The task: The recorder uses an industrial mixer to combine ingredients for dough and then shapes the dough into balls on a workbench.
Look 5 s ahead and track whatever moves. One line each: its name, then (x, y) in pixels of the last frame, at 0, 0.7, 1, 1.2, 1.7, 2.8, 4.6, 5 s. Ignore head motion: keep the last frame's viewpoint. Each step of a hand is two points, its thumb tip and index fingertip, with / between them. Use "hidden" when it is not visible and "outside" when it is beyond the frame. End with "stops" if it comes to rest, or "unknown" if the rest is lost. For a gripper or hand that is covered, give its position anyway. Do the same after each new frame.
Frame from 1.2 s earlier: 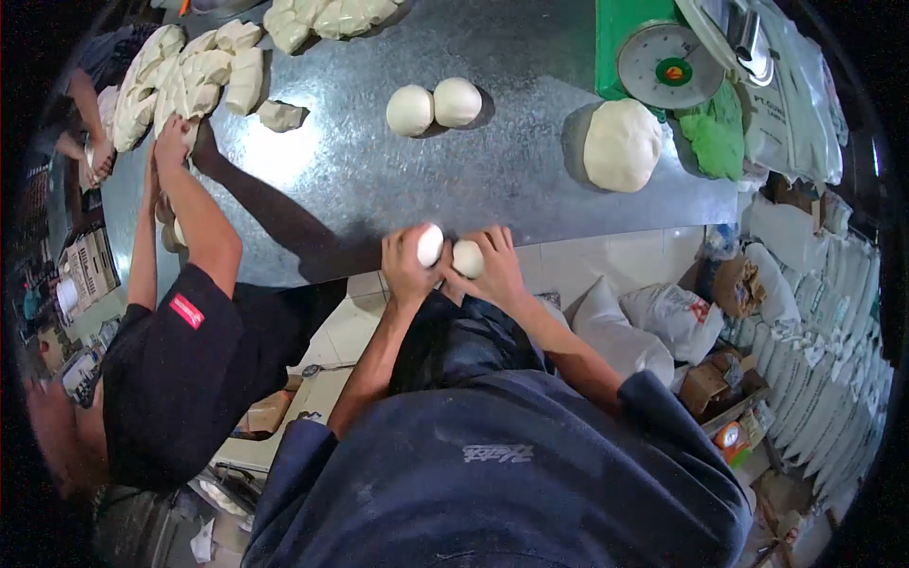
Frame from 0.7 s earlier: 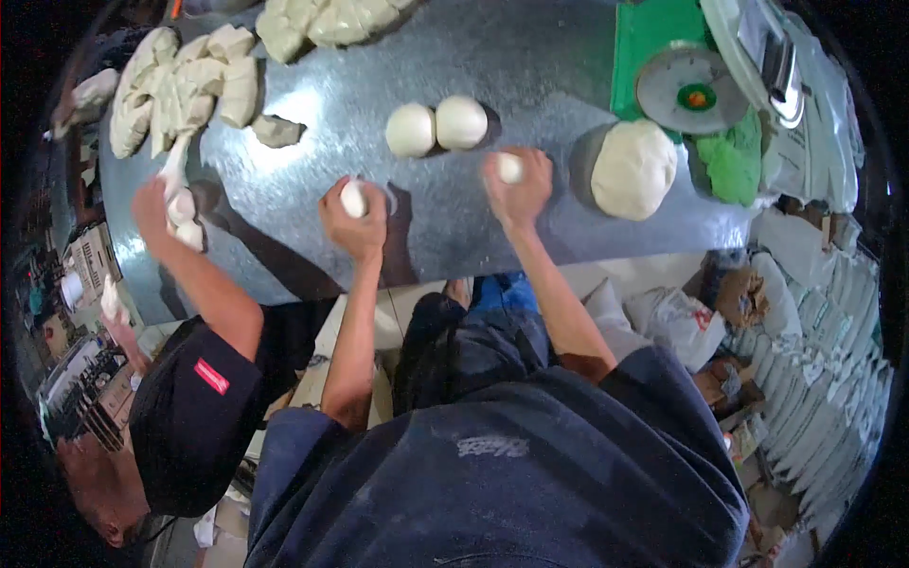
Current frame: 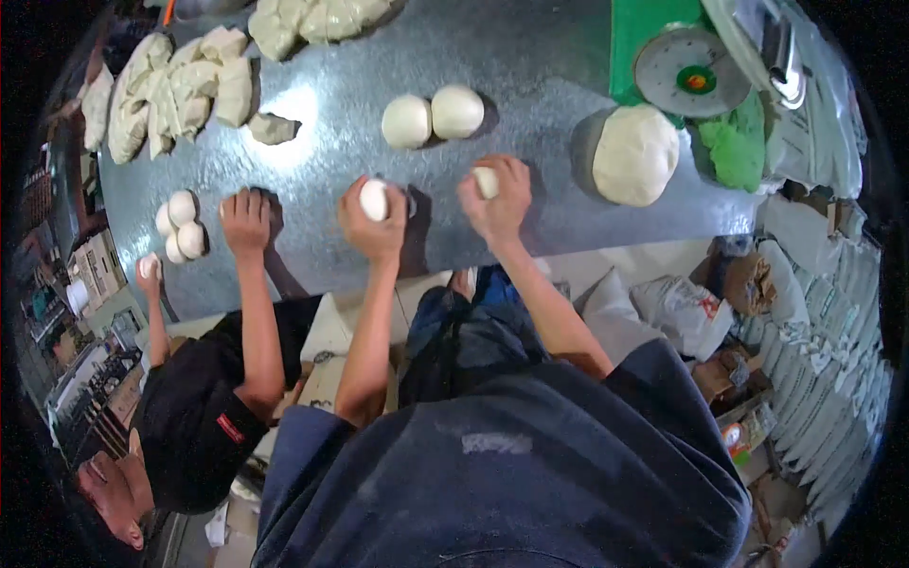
round dough ball: (375, 200) (402, 203) (428, 170) (421, 140) (413, 113) stops
round dough ball: (484, 182) (491, 186) (465, 161) (452, 124) (463, 97) stops
round dough ball: (406, 121) (406, 121) (406, 121) (397, 93) (401, 68) stops
round dough ball: (456, 111) (456, 111) (456, 111) (446, 72) (451, 56) stops
large dough lump: (635, 155) (635, 155) (635, 155) (635, 155) (635, 155) (635, 155) (784, 243) (687, 194)
small cut dough pieces: hidden hidden outside outside outside (588, 318) (576, 210) (576, 210)
left hand: (388, 193)/(367, 182) (437, 207)/(380, 185) (416, 152)/(377, 152) (399, 96)/(385, 106) (387, 148)/(367, 151) (589, 286)/(565, 270) (599, 167)/(555, 148) (609, 241)/(589, 228)
right hand: (482, 180)/(493, 168) (469, 201)/(502, 166) (459, 128)/(491, 107) (442, 83)/(467, 62) outside (657, 180)/(669, 156) (778, 254)/(782, 219) (689, 201)/(697, 146)

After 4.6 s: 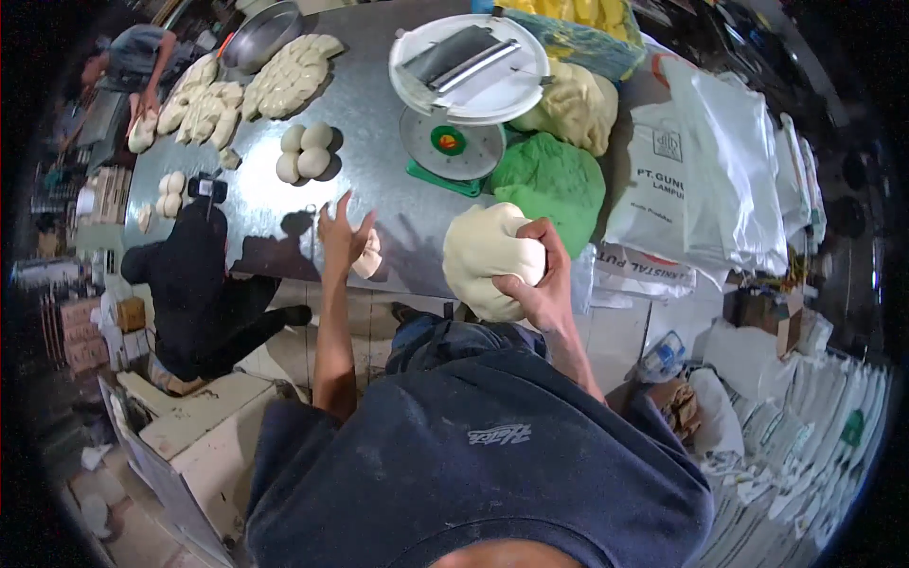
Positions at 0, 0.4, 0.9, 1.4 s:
large dough lump: (493, 260) (468, 250) (471, 255) (434, 290)
left hand: (376, 214)/(353, 199) (376, 275)/(368, 264) (433, 283)/(409, 263) (396, 282)/(406, 245)
right hand: (502, 281)/(517, 245) (472, 258)/(500, 212) (460, 238)/(462, 220) (456, 248)/(443, 218)

